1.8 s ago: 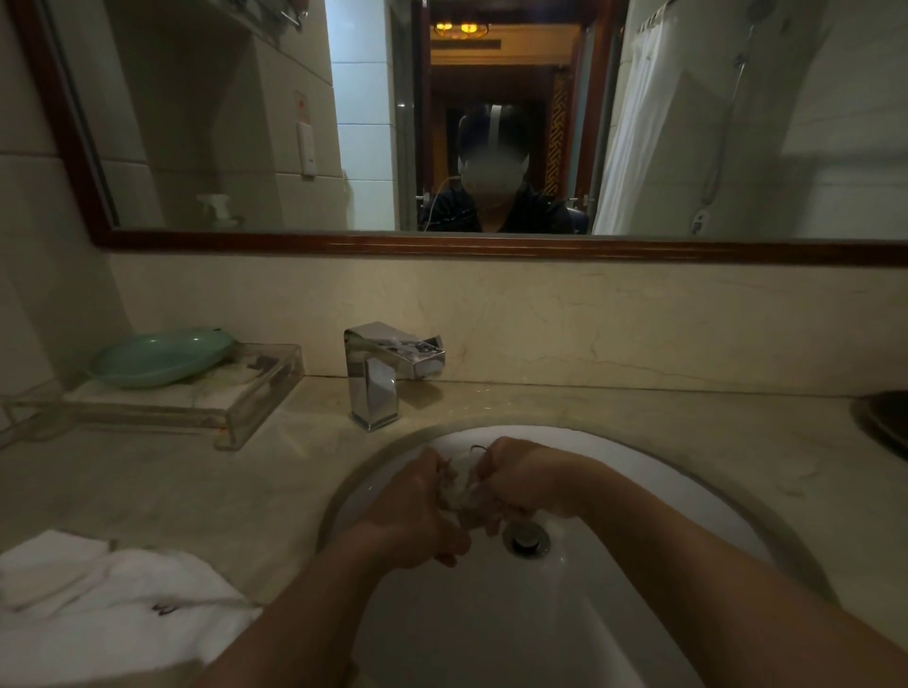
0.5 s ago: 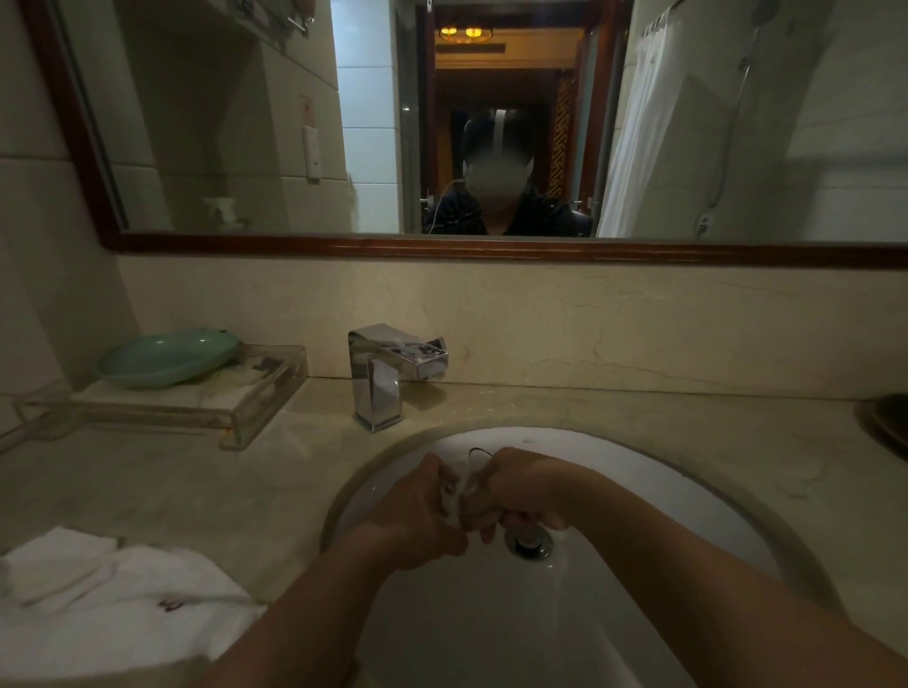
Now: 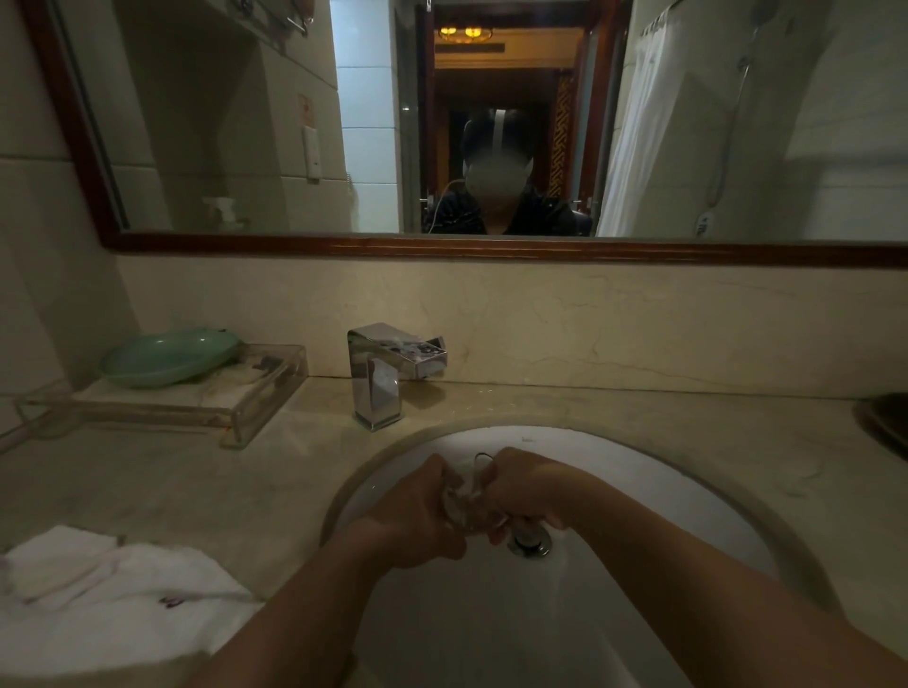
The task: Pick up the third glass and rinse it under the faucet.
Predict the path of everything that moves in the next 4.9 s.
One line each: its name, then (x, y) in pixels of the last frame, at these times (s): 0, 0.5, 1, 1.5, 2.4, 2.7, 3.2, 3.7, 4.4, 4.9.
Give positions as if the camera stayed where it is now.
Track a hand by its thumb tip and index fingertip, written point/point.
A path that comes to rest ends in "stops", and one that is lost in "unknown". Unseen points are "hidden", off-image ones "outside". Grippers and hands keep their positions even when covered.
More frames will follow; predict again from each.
left hand: (459, 544)/(453, 496) (461, 548)/(461, 505) (467, 550)/(462, 503) (481, 546)/(459, 494) (477, 551)/(464, 491) (472, 543)/(457, 490) (464, 559)/(480, 535) (472, 561)/(457, 499) (494, 572)/(475, 515) (473, 565)/(464, 512)
right hand: (475, 512)/(475, 519) (472, 511)/(470, 515) (481, 521)/(489, 538) (486, 518)/(487, 529) (476, 514)/(476, 520) (486, 513)/(483, 523) (482, 519)/(474, 521) (477, 515)/(487, 533) (471, 521)/(466, 527) (468, 516)/(468, 528)

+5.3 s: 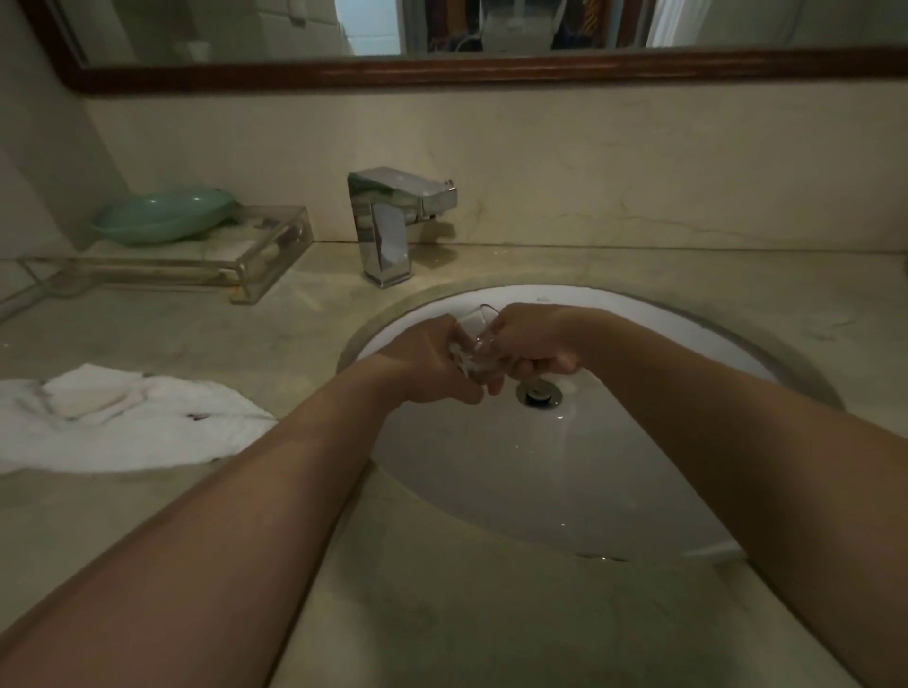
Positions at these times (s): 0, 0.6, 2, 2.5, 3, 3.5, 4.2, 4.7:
left hand: (480, 398)/(474, 360) (473, 387)/(466, 348) (477, 398)/(472, 367) (477, 397)/(484, 379) (482, 396)/(478, 374) (486, 406)/(466, 354) (477, 405)/(481, 394) (473, 390)/(468, 387)
right hand: (482, 362)/(482, 374) (488, 353)/(479, 361) (485, 371)/(495, 378) (488, 379)/(488, 384) (487, 369)/(489, 372) (487, 372)/(494, 384) (488, 373)/(483, 384) (481, 369)/(482, 377)

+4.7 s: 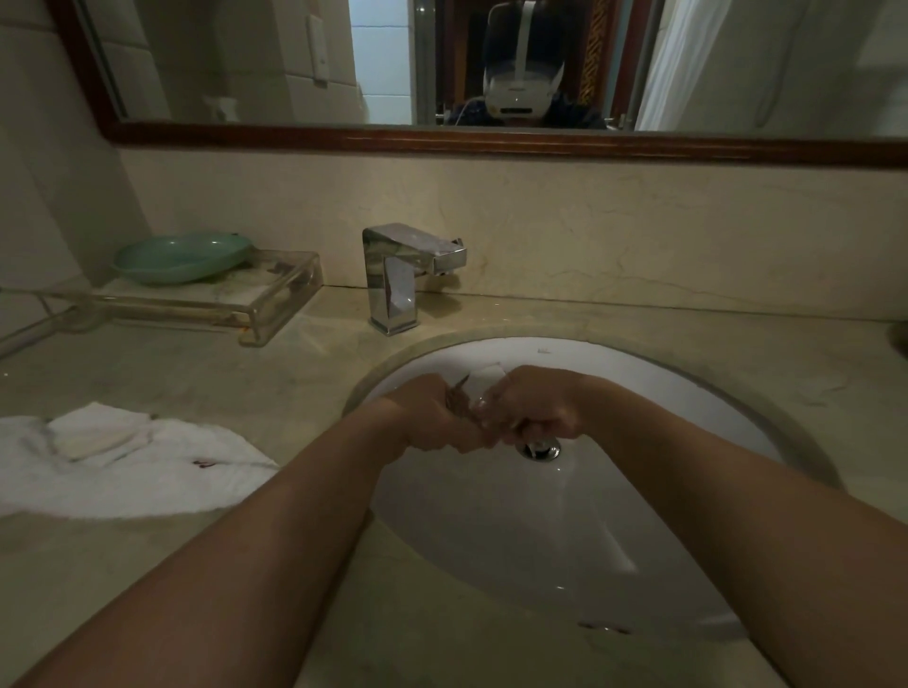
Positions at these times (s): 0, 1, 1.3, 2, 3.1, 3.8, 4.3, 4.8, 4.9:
clear drinking glass: (480, 394) (490, 375) (502, 383) (448, 356) (446, 354) (441, 381) (446, 391) (447, 388) (453, 386)
left hand: (475, 441)/(470, 439) (500, 412)/(489, 343) (505, 415)/(508, 347) (489, 342)/(486, 357) (431, 304)/(459, 343) (437, 351)/(457, 377) (441, 346)/(461, 376) (453, 364)/(465, 376) (450, 361)/(459, 379)
right hand: (483, 420)/(484, 429) (496, 389)/(482, 404) (492, 398)/(484, 403) (489, 333)/(482, 369) (464, 245)/(449, 249) (427, 353)/(453, 367) (449, 339)/(466, 386) (457, 339)/(444, 373) (479, 349)/(465, 373)

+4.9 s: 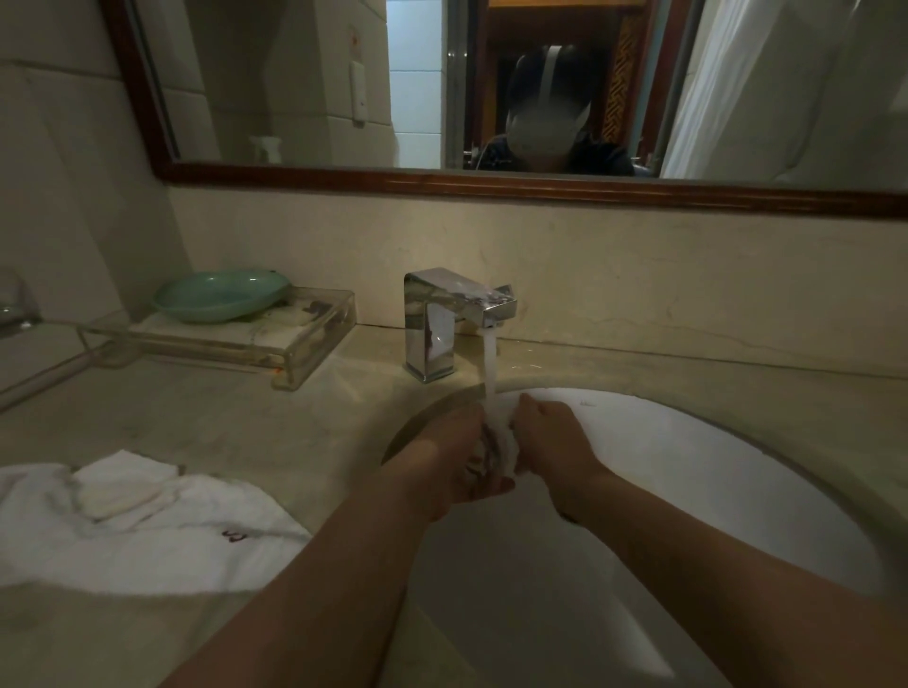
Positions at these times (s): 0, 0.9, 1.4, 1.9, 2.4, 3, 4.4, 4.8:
left hand: (492, 416)/(500, 434) (479, 411)/(495, 430) (500, 419)/(511, 444) (483, 406)/(516, 435) (484, 408)/(518, 446) (487, 414)/(513, 449) (487, 403)/(507, 445) (488, 408)/(516, 453)
right hand: (521, 402)/(505, 427) (502, 394)/(499, 428) (519, 393)/(500, 423) (510, 395)/(498, 435) (515, 393)/(500, 432) (506, 382)/(491, 421) (485, 386)/(491, 422) (482, 394)/(486, 430)

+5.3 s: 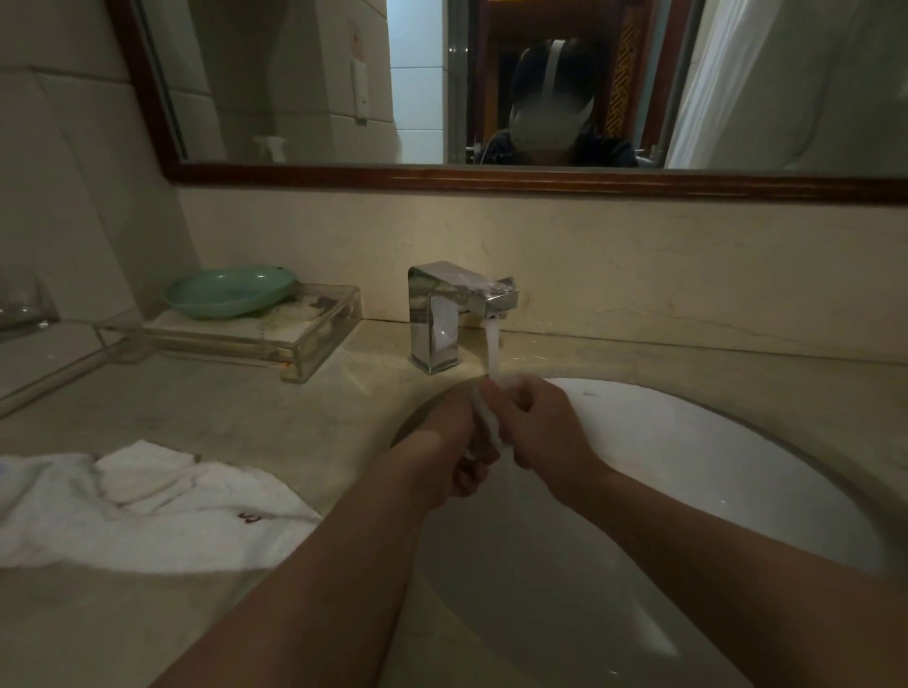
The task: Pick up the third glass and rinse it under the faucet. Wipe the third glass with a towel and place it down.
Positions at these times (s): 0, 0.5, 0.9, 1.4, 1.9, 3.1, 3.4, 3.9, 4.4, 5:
clear drinking glass: (488, 423) (489, 431) (488, 426) (486, 407) (548, 437) (382, 382) (163, 395) (214, 367) (483, 310) (496, 334)
white hand towel: (156, 514) (156, 514) (156, 514) (156, 514) (156, 514) (156, 514) (180, 504) (337, 480) (567, 409) (521, 433)
left hand: (493, 404)/(507, 435) (489, 390)/(501, 438) (480, 391)/(494, 438) (464, 365)/(489, 412) (560, 405)/(526, 419) (437, 440)/(403, 340) (232, 439)/(167, 343) (294, 414)/(215, 319) (555, 339)/(492, 238) (499, 338)/(498, 267)
right hand: (488, 377)/(493, 410) (507, 382)/(495, 420) (532, 361)/(525, 387) (490, 352)/(506, 288) (568, 390)/(537, 408) (422, 472)/(411, 481) (225, 578)/(261, 489) (407, 317)/(370, 342) (589, 180)/(541, 243) (543, 407)/(503, 373)

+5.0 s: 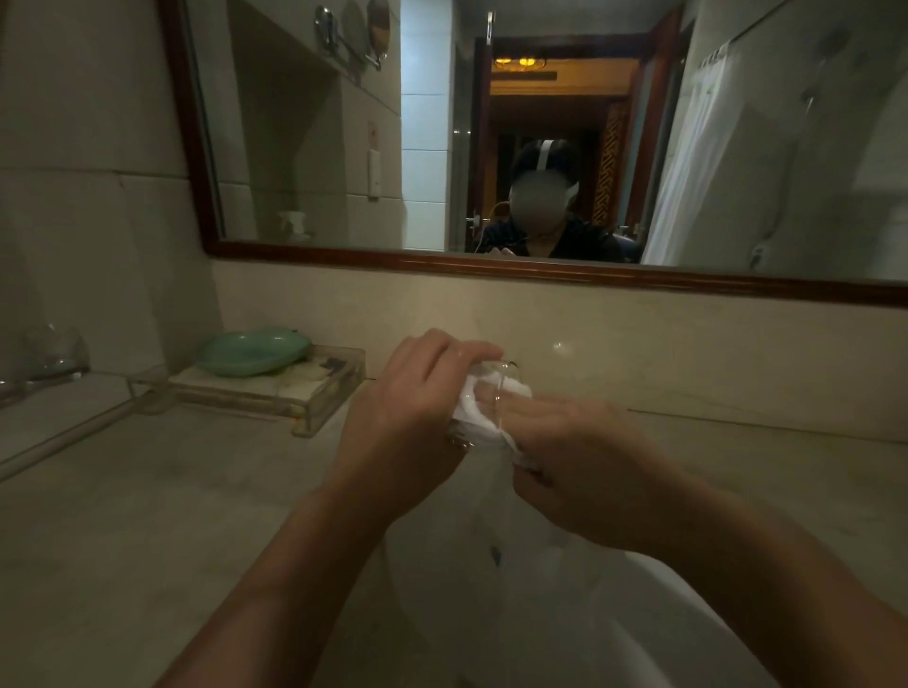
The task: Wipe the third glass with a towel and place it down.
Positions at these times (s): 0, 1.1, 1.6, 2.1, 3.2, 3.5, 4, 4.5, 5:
clear drinking glass: (482, 404) hidden (506, 405) (498, 420) (498, 421) (513, 394) (510, 424) (515, 402) (503, 429)
white hand towel: (504, 489) hidden (541, 497) (526, 465) (541, 518) (549, 508) (547, 508) (545, 508) (519, 466)

